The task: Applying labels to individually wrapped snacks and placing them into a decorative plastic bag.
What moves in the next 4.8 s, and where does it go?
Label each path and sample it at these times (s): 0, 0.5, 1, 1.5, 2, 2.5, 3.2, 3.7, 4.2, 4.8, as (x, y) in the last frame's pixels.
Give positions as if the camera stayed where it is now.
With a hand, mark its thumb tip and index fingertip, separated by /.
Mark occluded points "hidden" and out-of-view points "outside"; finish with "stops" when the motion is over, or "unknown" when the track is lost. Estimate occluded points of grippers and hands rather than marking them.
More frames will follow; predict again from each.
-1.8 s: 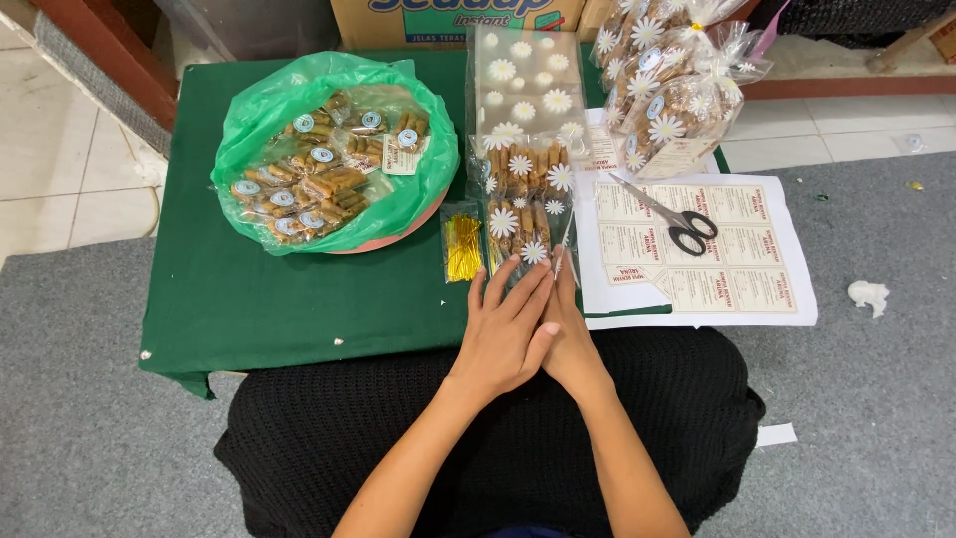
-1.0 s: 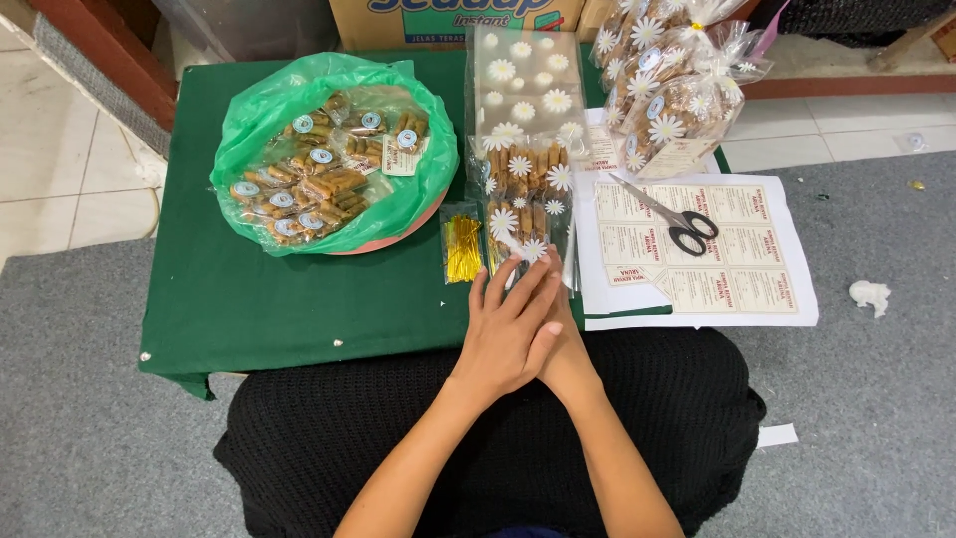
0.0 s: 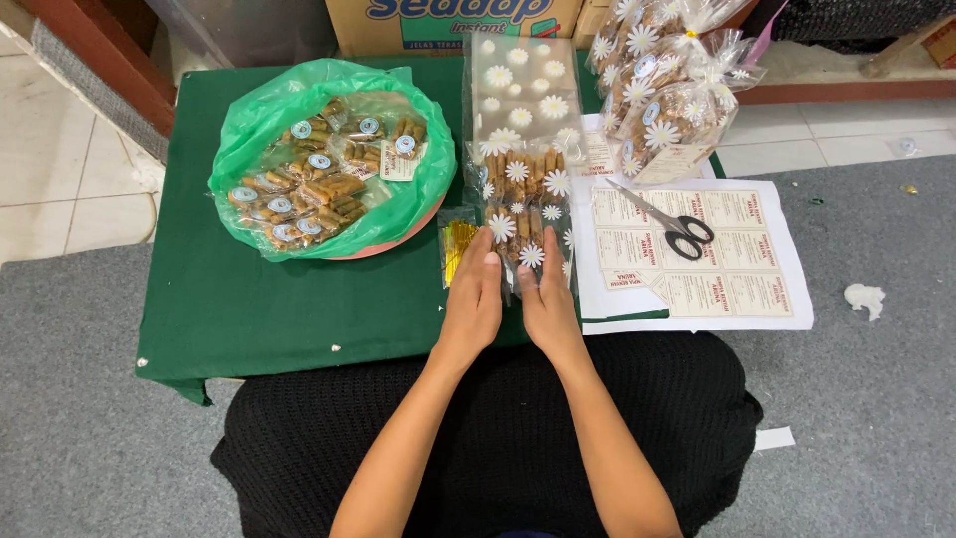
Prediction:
small wrapped snack packet with blue label: (327, 194) (327, 194) (327, 194) (327, 194) (327, 194) (327, 194) (318, 197) (338, 176) (389, 185) (455, 220)
left hand: (494, 258)/(491, 228) (499, 260)/(492, 228) (501, 260)/(494, 229) (504, 260)/(491, 228) (504, 264)/(490, 222) (367, 231)/(353, 195) (292, 204)/(297, 179) (300, 187)/(283, 143) (393, 190)/(396, 181) (454, 224)/(455, 202)
right hand: (523, 266)/(551, 226) (518, 259)/(549, 224) (520, 262)/(548, 221) (524, 285)/(563, 239) (523, 315)/(527, 301) (396, 252)/(390, 239) (324, 208)/(311, 192) (368, 166)/(356, 156) (408, 177)/(407, 162) (466, 197)/(463, 195)

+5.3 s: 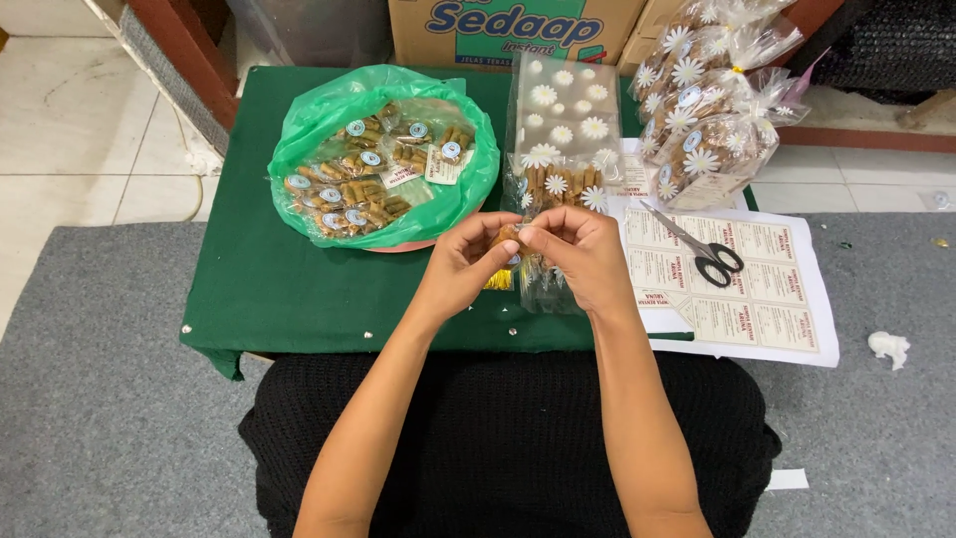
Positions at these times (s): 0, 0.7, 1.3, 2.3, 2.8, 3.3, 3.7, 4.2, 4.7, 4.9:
small wrapped snack packet with blue label: (512, 244) (528, 265) (538, 286) (565, 311) (578, 328) (595, 337) (613, 337) (596, 321) (593, 300) (590, 290)
left hand: (519, 245)/(523, 218) (541, 259)/(543, 242) (552, 268)/(558, 266) (580, 292)/(580, 275) (594, 341)/(606, 320) (591, 348)/(604, 343) (584, 360)/(605, 351) (551, 325)/(573, 299) (584, 330)/(583, 291) (587, 329)/(583, 290)
right hand: (521, 231)/(529, 230) (543, 256)/(545, 245) (553, 274)/(555, 259) (588, 304)/(592, 304) (615, 331)/(612, 321) (607, 366)/(606, 349) (635, 360)/(628, 348) (595, 375)/(599, 348) (554, 366)/(589, 327) (547, 357)/(586, 317)

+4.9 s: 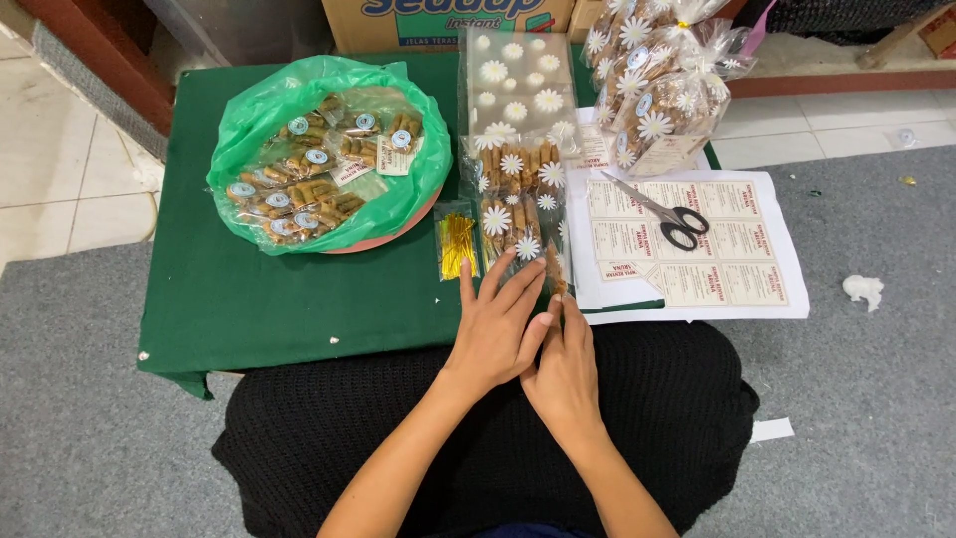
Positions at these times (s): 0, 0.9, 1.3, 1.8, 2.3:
small wrapped snack packet with blue label: (556, 271) (554, 233) (548, 229) stops
right hand: (519, 343)/(554, 298) (492, 326)/(541, 259) (499, 321)/(539, 256) (507, 322)/(554, 245) (515, 287)/(549, 238)

